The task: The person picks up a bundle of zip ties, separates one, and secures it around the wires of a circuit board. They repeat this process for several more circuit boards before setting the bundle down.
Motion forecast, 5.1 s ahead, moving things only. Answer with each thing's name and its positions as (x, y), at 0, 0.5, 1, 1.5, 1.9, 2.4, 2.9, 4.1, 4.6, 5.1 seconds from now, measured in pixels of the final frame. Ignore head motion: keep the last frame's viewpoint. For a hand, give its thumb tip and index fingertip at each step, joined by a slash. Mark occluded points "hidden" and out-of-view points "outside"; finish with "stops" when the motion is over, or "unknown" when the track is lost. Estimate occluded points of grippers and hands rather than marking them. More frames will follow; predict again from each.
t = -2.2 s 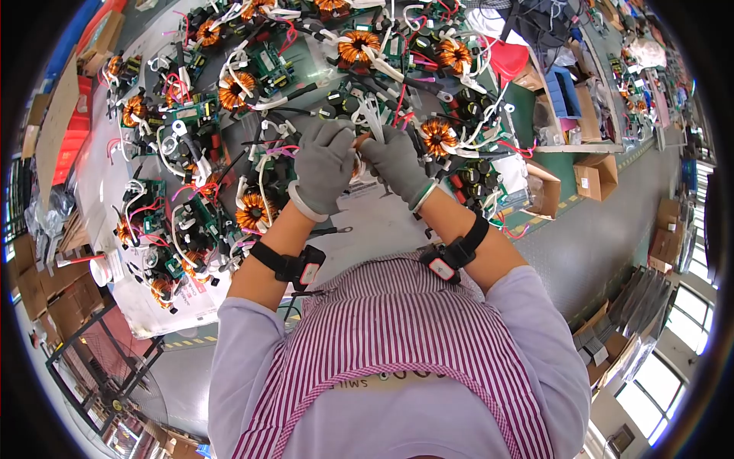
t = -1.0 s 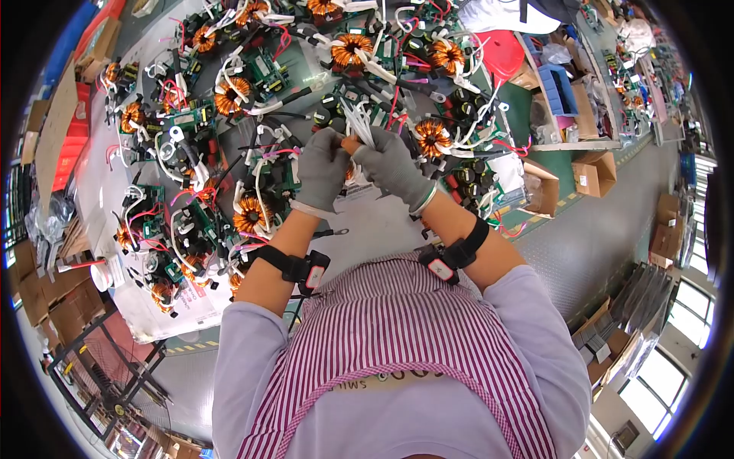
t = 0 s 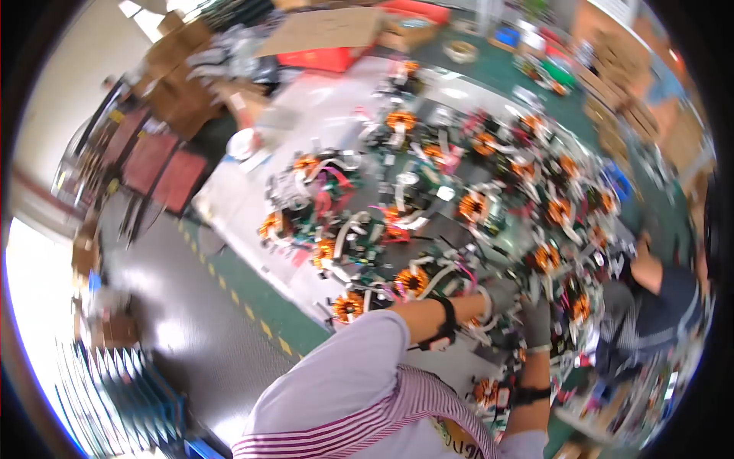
bundle of white zip ties: (534, 289) hidden hidden hidden hidden hidden (527, 313) (406, 394) (402, 411) (358, 370)
left hand: (512, 302)/(512, 294) (507, 306)/(505, 299) (511, 308)/(511, 299) (514, 309)/(514, 301) (518, 310)/(517, 303) (538, 300)/(536, 289) (476, 345)/(484, 341) (392, 394)/(393, 392) (381, 408)/(385, 405) (326, 365)/(333, 365)
right hand: (524, 296)/(524, 294) (521, 303)/(525, 301) (525, 304)/(530, 295) (530, 301)/(539, 294) (527, 303)/(533, 296) (536, 315)/(538, 302) (520, 320)/(516, 327) (407, 408)/(398, 410) (395, 426)/(387, 419) (347, 385)/(342, 378)

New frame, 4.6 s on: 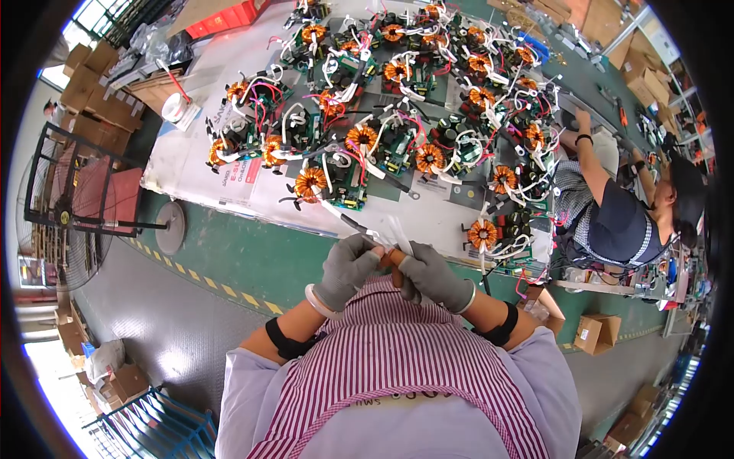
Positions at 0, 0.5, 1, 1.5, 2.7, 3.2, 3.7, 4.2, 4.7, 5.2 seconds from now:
bundle of white zip ties: (403, 242) (336, 209) (325, 210) (365, 223) (344, 219) (344, 202) (343, 183) (349, 178) (336, 164) (334, 161)
green circuit board with copper coil: (333, 185) (333, 185) (333, 185) (339, 181) (336, 181) (347, 181) (347, 175) (340, 181) (330, 183) (327, 185)
single white zip tie: hidden (314, 206) (261, 241) (326, 173) hidden hidden hidden hidden hidden hidden
left hand: (378, 250)/(381, 250) (301, 218)/(310, 220) (248, 210)/(256, 216) (324, 206)/(331, 194) (321, 199)/(333, 188) (319, 172)/(318, 163) (309, 172)/(308, 165) (321, 172)/(316, 166) (318, 168)/(315, 164) (315, 157)/(314, 156)
right hand: (403, 261)/(391, 263) (330, 229)/(324, 233) (324, 214)/(318, 219) (349, 223)/(350, 230) (337, 231)/(342, 235) (331, 234)/(334, 242) (333, 194)/(341, 198) (341, 190)/(349, 197) (328, 176)/(336, 182) (323, 175)/(330, 177)

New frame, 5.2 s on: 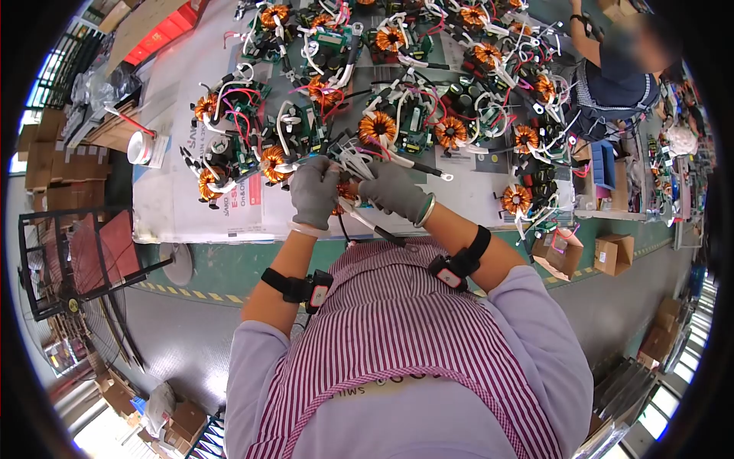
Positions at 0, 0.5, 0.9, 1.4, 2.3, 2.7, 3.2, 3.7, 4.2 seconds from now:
bundle of white zip ties: (359, 166) (370, 163) (375, 149) (364, 143) (357, 146) (359, 140) (358, 139) (361, 150) (358, 149)
green circuit board with copper coil: (347, 187) (352, 186) (352, 180) (352, 189) (356, 189) (352, 190) (350, 190) (353, 193) (359, 197)
left hand: (332, 165)/(328, 163) (335, 173)/(338, 166) (339, 173)/(338, 167) (338, 177)/(337, 167) (345, 175)/(340, 165) (339, 177)/(334, 169) (341, 174)/(338, 167) (343, 177)/(339, 170) (348, 179)/(339, 166)
right hand: (354, 187)/(358, 185) (362, 182)/(354, 175) (364, 171)/(362, 167) (355, 172)/(347, 156) (350, 174)/(344, 165) (352, 171)/(341, 156) (345, 156)/(350, 154) (354, 164)/(367, 145) (353, 167)/(356, 147)

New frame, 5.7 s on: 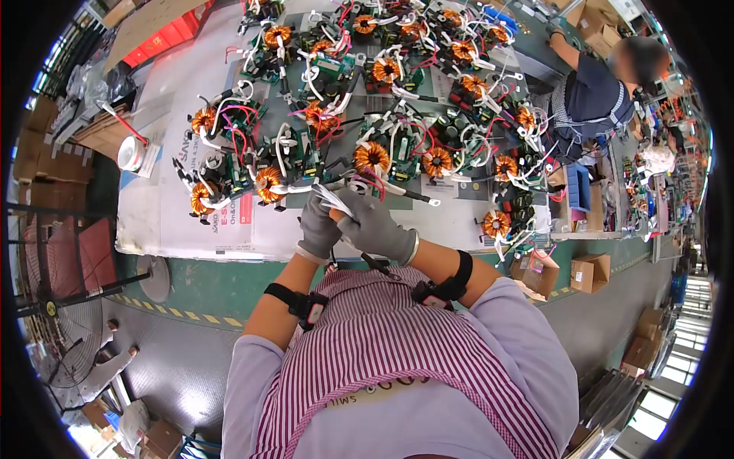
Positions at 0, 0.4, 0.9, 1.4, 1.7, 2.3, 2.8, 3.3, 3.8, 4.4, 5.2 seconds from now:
bundle of white zip ties: (337, 203) (435, 154) (345, 183) (367, 194) (360, 192) (355, 184) (358, 179) (391, 142) (358, 248) (369, 262) (455, 204)
green circuit board with copper coil: (352, 199) (347, 211) (352, 214) (355, 214) (357, 211) (361, 204) (362, 202) (363, 200) (354, 209) stops
left hand: (344, 209)/(341, 195) (315, 212)/(312, 205) (355, 224)/(339, 192) (351, 220)/(344, 185) (351, 213)/(337, 194) (350, 224)/(337, 192) (354, 223)/(338, 192) (350, 225)/(336, 193) (354, 214)/(344, 182) (349, 270)/(354, 250) (418, 224)/(416, 224)
right hand: (336, 214)/(332, 200) (420, 172)/(409, 162) (358, 194)/(358, 180) (370, 210)/(379, 198) (356, 197)/(358, 186) (348, 194)/(354, 190) (355, 189)/(359, 184) (385, 166)/(381, 153) (363, 257)/(356, 239) (372, 281)/(373, 256) (457, 223)/(437, 225)

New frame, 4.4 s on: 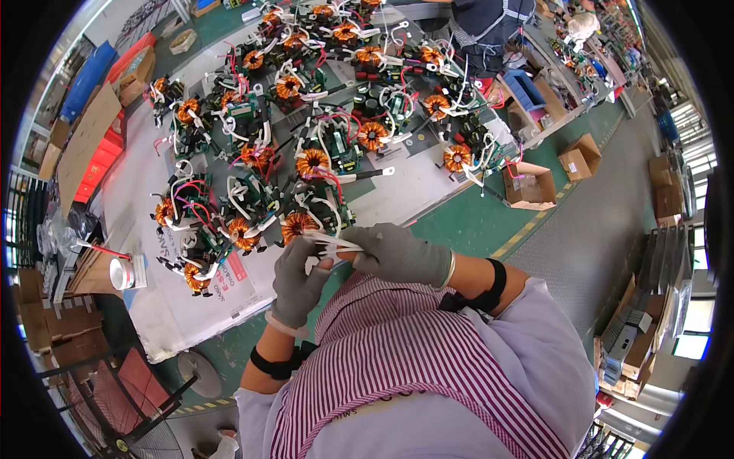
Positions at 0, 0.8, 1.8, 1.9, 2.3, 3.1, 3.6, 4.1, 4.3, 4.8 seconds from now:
bundle of white zip ties: (341, 244) (392, 157) (396, 134) (401, 131) (395, 122) (366, 105) (348, 117) (327, 132) (319, 135) (335, 140)
single white zip tie: hidden hidden (390, 149) (405, 152) (327, 108) hidden hidden hidden hidden hidden
left hand: (328, 261)/(324, 242) (368, 191)/(367, 192) (369, 136)/(368, 130) (367, 136)/(368, 126) (322, 108)/(325, 103) (323, 111)/(322, 110) (331, 132)/(324, 117) (343, 131)/(329, 114) (337, 128)/(324, 114) (323, 130)/(316, 124)
right hand: (351, 259)/(342, 238) (401, 170)/(386, 182) (397, 145)/(387, 157) (393, 139)/(384, 153) (388, 131)/(387, 145) (358, 111)/(361, 113) (339, 152)/(336, 152) (331, 151)/(327, 151) (324, 153)/(324, 152) (342, 158)/(343, 151)

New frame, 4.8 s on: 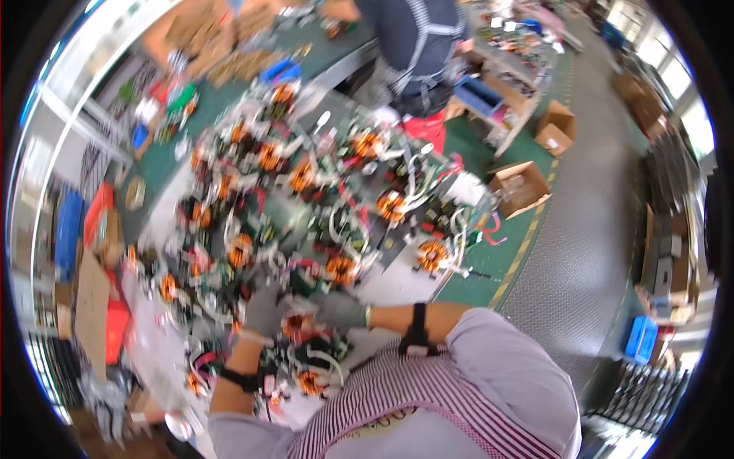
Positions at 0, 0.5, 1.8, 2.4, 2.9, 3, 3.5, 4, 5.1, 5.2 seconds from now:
bundle of white zip ties: (304, 304) (325, 293) (308, 297) (320, 288) (303, 290) (296, 289) (293, 279) stops
single white zip tie: hidden hidden (321, 320) (267, 284) (268, 284) (268, 283) (277, 292) stops
left hand: (290, 298)/(282, 291) (289, 308)/(281, 300) (281, 324)/(284, 322) (284, 300)/(277, 295) (283, 299)/(277, 296) (283, 297)/(278, 296) (272, 289)/(275, 288) (274, 298)/(271, 292) stops
right hand: (317, 322)/(316, 309) (332, 308)/(330, 313) (304, 316)/(309, 324) (321, 305)/(328, 303) (304, 302)/(312, 302) (296, 300)/(304, 298) (290, 296)/(291, 293) stops

